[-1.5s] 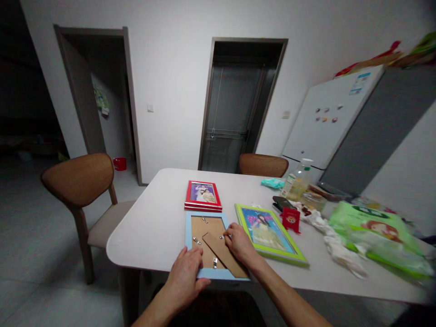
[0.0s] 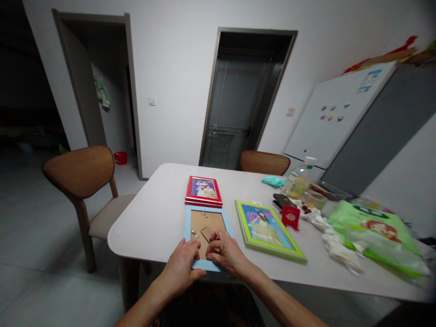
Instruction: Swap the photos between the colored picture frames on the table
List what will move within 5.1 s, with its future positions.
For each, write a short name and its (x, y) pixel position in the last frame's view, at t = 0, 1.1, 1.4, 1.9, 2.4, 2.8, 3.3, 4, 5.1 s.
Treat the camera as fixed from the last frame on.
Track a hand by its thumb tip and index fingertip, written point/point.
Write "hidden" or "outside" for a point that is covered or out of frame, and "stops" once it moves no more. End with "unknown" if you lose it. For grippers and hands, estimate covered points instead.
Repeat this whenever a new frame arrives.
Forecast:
light blue picture frame: (209, 237) (207, 239) (209, 244) (210, 243) (207, 246) (207, 246) (208, 246) (208, 246) (214, 252)
left hand: (203, 277)/(201, 261) (202, 275)/(200, 262) (200, 284)/(203, 260) (209, 298)/(211, 264) (215, 291)/(218, 265) (213, 292)/(217, 265) (214, 293)/(218, 265) (212, 291)/(219, 266) (219, 305)/(221, 272)
right hand: (208, 257)/(207, 256) (196, 230)/(194, 232) (204, 214)/(204, 218) (209, 209)/(208, 213) (202, 217)/(204, 220) (205, 213)/(205, 215) (205, 218)/(205, 220) (205, 216)/(207, 215) (209, 222)/(208, 223)

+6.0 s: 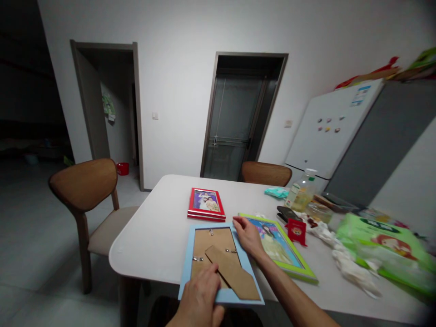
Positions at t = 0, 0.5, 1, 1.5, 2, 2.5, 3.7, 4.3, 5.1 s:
light blue picture frame: (217, 260) (239, 224) (275, 239) stops
red picture frame: (206, 202) (206, 202) (206, 202) (208, 198) (206, 216) (215, 243) (213, 258) (211, 254) (210, 256)
brown backing board with stand: hidden hidden hidden hidden hidden (220, 238) (213, 255) (209, 250) (205, 252)
purple wedding photo with cream back: (206, 202) (206, 202) (206, 202) (208, 199) (206, 216) hidden hidden hidden hidden
left hand: (215, 310)/(224, 287) (238, 238)/(222, 218) (258, 260)/(258, 244) (210, 222)/(206, 212) (200, 219)/(201, 218) (214, 275)/(224, 253) (200, 298)/(202, 269) (200, 296)/(202, 267) (201, 296)/(201, 265)
right hand: (234, 221)/(232, 219) (259, 236)/(258, 226) unknown

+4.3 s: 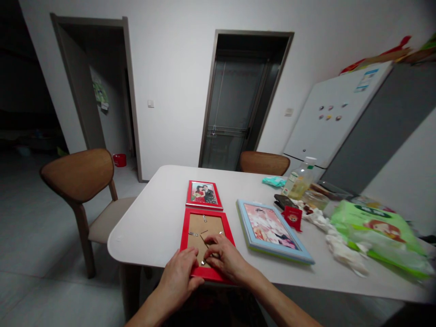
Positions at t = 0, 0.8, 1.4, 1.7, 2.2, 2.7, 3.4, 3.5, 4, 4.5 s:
brown backing board with stand: (207, 239) (202, 240) (204, 239) (208, 239) (184, 226) (161, 234) (152, 233) stops
purple wedding photo with cream back: hidden hidden hidden hidden hidden (209, 242) (207, 230) (206, 228) (183, 234) (183, 235)
left hand: (198, 280)/(200, 253) (199, 281)/(199, 252) (198, 281)/(200, 258) (198, 273)/(196, 246) (172, 234)/(171, 224) (148, 240)/(148, 229) (223, 260)/(229, 238) (215, 256)/(225, 236) (168, 246)/(168, 235) (171, 246)/(166, 233)
right hand: (208, 258)/(204, 260) (205, 221)/(205, 221) (212, 251)/(212, 239) (215, 247)/(211, 236) (212, 234)/(210, 224) (229, 242)/(226, 227) (224, 225)/(230, 210) (223, 226)/(229, 210) (231, 236)/(229, 224) (229, 237)/(227, 228)

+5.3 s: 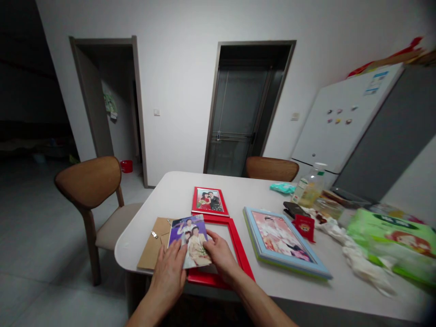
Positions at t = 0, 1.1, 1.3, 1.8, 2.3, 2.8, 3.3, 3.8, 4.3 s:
brown backing board with stand: (157, 241) (157, 241) (157, 241) (157, 241) (157, 241) (165, 243) (184, 243) (222, 247) (221, 249)
purple wedding photo with cream back: (189, 241) (219, 244) (219, 244) (221, 244) (218, 246) (219, 242) (219, 242) hidden hidden
left hand: (178, 269)/(188, 247) (205, 274)/(205, 251) (207, 283)/(210, 260) (207, 284)/(210, 262) (200, 285)/(205, 261) (151, 273)/(156, 253) (184, 267)/(185, 246) (214, 272)/(215, 262) (216, 292)/(211, 266)
right hand: (201, 242)/(200, 229) (233, 237)/(224, 228) (230, 236)/(223, 230) (234, 240)/(229, 231) (230, 242)/(233, 242) (170, 277)/(175, 256) (210, 265)/(202, 249) (238, 266)/(229, 254) (237, 275)/(228, 260)

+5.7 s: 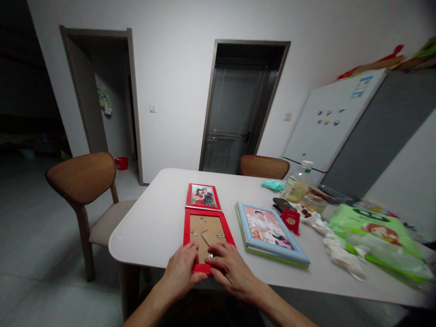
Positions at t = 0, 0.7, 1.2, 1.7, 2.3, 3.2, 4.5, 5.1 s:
red picture frame: (208, 238) (207, 239) (207, 241) (209, 245) (215, 212) (274, 224) (271, 228) (271, 228)
red picture frame: (203, 196) (203, 196) (203, 196) (203, 196) (203, 196) (203, 196) (203, 210) (198, 229)
left hand: (207, 277)/(202, 259) (204, 281)/(200, 252) (203, 280)/(198, 248) (204, 288)/(200, 253) (215, 236)/(214, 229) (243, 225)/(241, 213) (199, 213)/(198, 200) (179, 247)/(176, 232)
right hand: (213, 270)/(206, 268) (200, 235)/(191, 234) (203, 218)/(203, 221) (204, 213)/(206, 219) (219, 224)/(213, 224) (289, 224)/(283, 218) (217, 224)/(216, 212) (207, 244)/(202, 235)

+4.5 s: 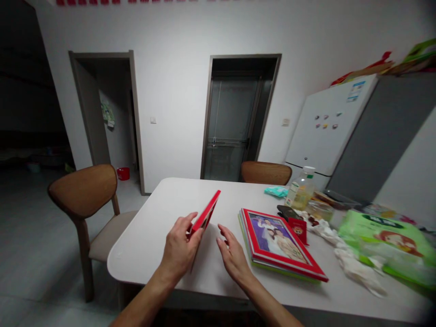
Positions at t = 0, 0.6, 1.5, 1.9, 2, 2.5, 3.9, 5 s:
red picture frame: (204, 223) (200, 242) (205, 247) (208, 253) stops
brown backing board with stand: hidden (199, 241) (204, 242) (207, 252) (207, 252) (205, 250) (205, 250) (159, 247)
left hand: (199, 227)/(198, 213) (180, 264)/(178, 246) (194, 284)/(196, 271) (192, 288)/(193, 266) (193, 288)/(193, 265) (193, 289)/(195, 267) (193, 289)/(195, 262) (147, 248)/(148, 239)
right hand: (219, 237)/(218, 224) (210, 259)/(205, 249) (203, 266)/(199, 266) (223, 247)/(218, 247) (222, 246)/(218, 247) (191, 243)/(191, 245) (207, 252)/(204, 242) (225, 251)/(223, 241)

